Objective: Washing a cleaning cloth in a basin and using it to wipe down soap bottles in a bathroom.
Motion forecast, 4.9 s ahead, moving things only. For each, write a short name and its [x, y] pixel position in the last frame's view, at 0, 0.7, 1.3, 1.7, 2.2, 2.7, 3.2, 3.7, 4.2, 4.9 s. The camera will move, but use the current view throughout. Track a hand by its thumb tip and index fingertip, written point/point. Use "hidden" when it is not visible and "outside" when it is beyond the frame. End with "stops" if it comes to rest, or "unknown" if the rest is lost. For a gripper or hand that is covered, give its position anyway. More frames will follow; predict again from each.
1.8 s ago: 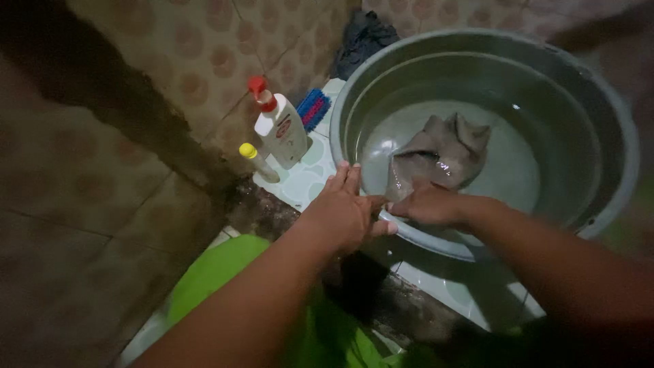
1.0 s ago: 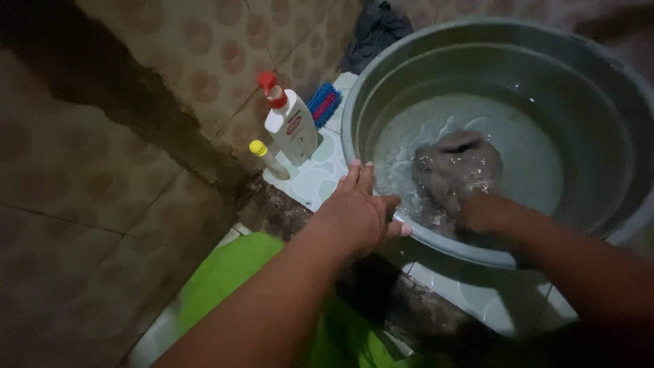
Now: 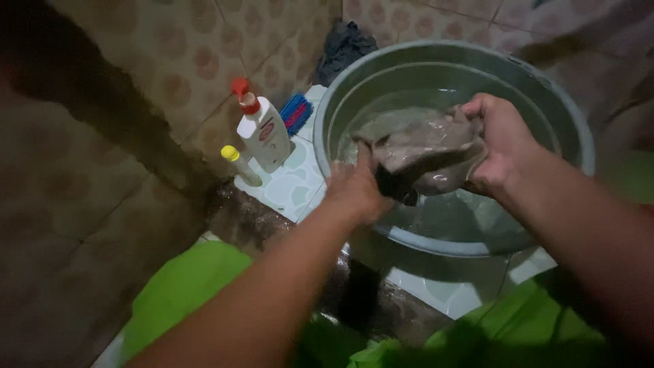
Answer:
grey-brown cleaning cloth: [424, 153] [413, 160] [418, 169] [413, 165] [405, 170] [419, 169] [419, 186] [390, 205] [446, 220] [410, 210]
left hand: [396, 205]/[356, 140] [400, 155]/[385, 125] [398, 111]/[409, 123] [398, 113]/[407, 144] [379, 136]/[363, 137] [400, 223]/[370, 191] [402, 230]/[361, 185] [405, 228]/[362, 180] [405, 228]/[364, 177] [406, 227]/[363, 183]
right hand: [462, 107]/[439, 113] [430, 102]/[408, 139] [435, 125]/[427, 139] [428, 117]/[410, 135] [395, 146]/[402, 120] [429, 145]/[428, 146] [422, 205]/[423, 160] [383, 200]/[381, 212] [447, 217]/[463, 229] [388, 203]/[390, 219]

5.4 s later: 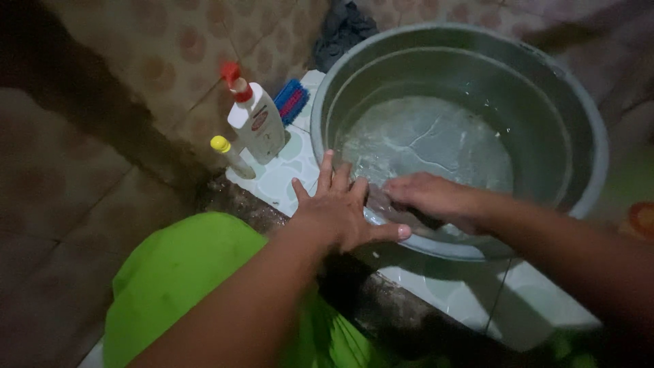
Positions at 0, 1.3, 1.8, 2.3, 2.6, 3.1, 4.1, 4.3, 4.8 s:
grey-brown cleaning cloth: [404, 210] [388, 205] [450, 222] [483, 200] [441, 230] [390, 199] [504, 193] [498, 196] [430, 225]
left hand: [410, 239]/[364, 181] [412, 237]/[364, 162] stops
right hand: [386, 189]/[386, 207] [373, 185]/[358, 180] [455, 223]/[457, 232] [461, 223]/[472, 236] [414, 221]/[423, 236] [375, 182]/[362, 185] [525, 195]/[525, 192] [502, 204]/[515, 209] [401, 217]/[394, 221]

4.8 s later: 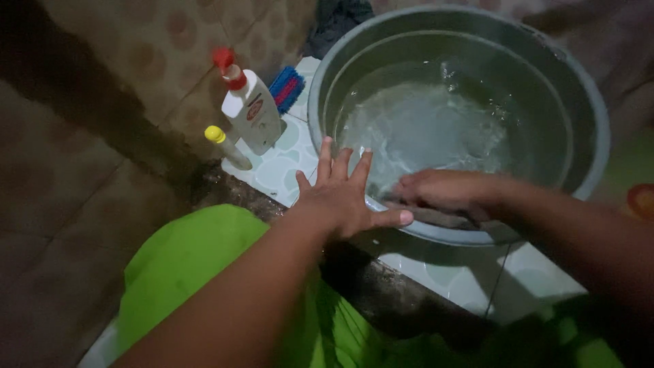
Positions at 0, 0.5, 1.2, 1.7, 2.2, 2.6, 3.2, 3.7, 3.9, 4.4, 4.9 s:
grey-brown cleaning cloth: [429, 212] [393, 174] [402, 183] [392, 190] [394, 186] [385, 186] [386, 187] [406, 184] [367, 156] [369, 166] [372, 154]
left hand: [410, 224]/[366, 152] [412, 224]/[365, 148] [413, 221]/[369, 163] [415, 226]/[370, 153] [413, 226]/[366, 156] [408, 224]/[363, 158] [411, 222]/[365, 166] [385, 176]/[390, 155] [349, 141]/[357, 133] [357, 169]/[361, 153] [362, 147]/[366, 135]
right hand: [401, 203]/[393, 209] [394, 148]/[391, 150] [397, 211]/[409, 174] [381, 181]/[374, 190] [389, 183]/[377, 189] [395, 198]/[381, 187] [400, 198]/[387, 186] [419, 198]/[425, 168] [400, 220]/[397, 202] [400, 217]/[394, 196] [397, 213]/[394, 201]

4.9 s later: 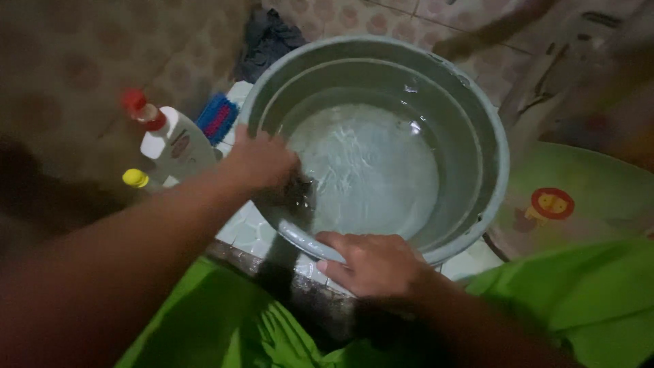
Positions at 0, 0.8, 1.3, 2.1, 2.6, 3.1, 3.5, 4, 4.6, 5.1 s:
grey-brown cleaning cloth: [294, 189] [280, 154] [314, 200] [310, 183] [322, 201] [336, 211] [335, 188] [328, 193] [342, 204] [378, 201]
large grey plastic basin: [372, 152] [372, 152] [372, 152] [365, 149] [368, 151] [370, 153] [374, 149] [372, 145] [367, 142] [368, 140]
left hand: [283, 185]/[287, 170] [268, 170]/[273, 137] [310, 231]/[299, 209] [278, 197]/[284, 173] [316, 212]/[304, 202] [336, 221]/[324, 197] [321, 192]/[330, 171] [317, 221]/[321, 204] [362, 239]/[362, 224] [416, 225]/[425, 210]
right hand: [315, 263]/[318, 242] [316, 269]/[319, 242] [347, 256]/[324, 243] [365, 252]/[348, 251] [441, 241]/[423, 239] [456, 231]/[447, 196] [442, 234]/[431, 234] [456, 216]/[447, 218] [485, 176]/[477, 179] [480, 179]/[477, 176]

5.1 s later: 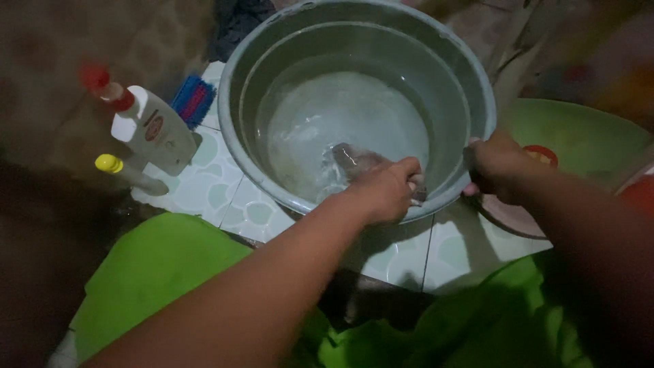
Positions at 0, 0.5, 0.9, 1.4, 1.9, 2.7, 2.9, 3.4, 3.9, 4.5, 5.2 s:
grey-brown cleaning cloth: [370, 172] [353, 194] [332, 160] [342, 155] [407, 117] [362, 164] [367, 167] [353, 170] [321, 179] [383, 155] [354, 139]
left hand: [408, 192]/[415, 178] [333, 194]/[318, 191] [330, 130]/[317, 127] [331, 127]/[309, 100] [320, 155]/[312, 137] [348, 229]/[320, 196] [346, 230]/[315, 199] [343, 239]/[302, 205] [342, 237]/[279, 227] [340, 240]/[281, 226] [330, 253]/[272, 246]
right hand: [468, 145]/[464, 144] [465, 147]/[464, 152] [452, 165]/[477, 138] [358, 182]/[357, 168] [441, 114]/[438, 82] [383, 181]/[375, 176] [376, 187]/[380, 188] [327, 215]/[334, 220] [358, 209]/[348, 217] [397, 153]/[402, 140] [364, 135]/[372, 137]

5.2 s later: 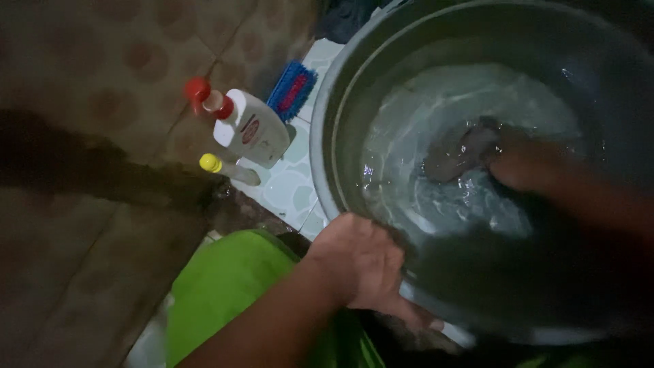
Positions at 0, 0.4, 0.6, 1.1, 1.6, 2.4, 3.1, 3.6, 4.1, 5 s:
grey-brown cleaning cloth: [468, 151] [444, 171] [449, 177] [468, 198] [493, 160] [471, 154] [417, 171] [398, 149] [432, 119] [513, 187]
left hand: [430, 337]/[356, 283] [426, 335]/[364, 284] [431, 337]/[354, 282] [424, 331]/[357, 276] [426, 333]/[356, 278] [426, 332]/[354, 275] [423, 326]/[367, 275] [423, 341]/[364, 289] [425, 342]/[359, 289] [425, 339]/[357, 280]
right hand: [485, 151]/[493, 152] [441, 197]/[438, 168] [433, 237]/[433, 228] [460, 212]/[452, 210] [497, 169]/[508, 135] [449, 231]/[449, 224] [394, 240]/[380, 201] [404, 205]/[383, 172] [465, 163]/[465, 119] [469, 244]/[471, 233]

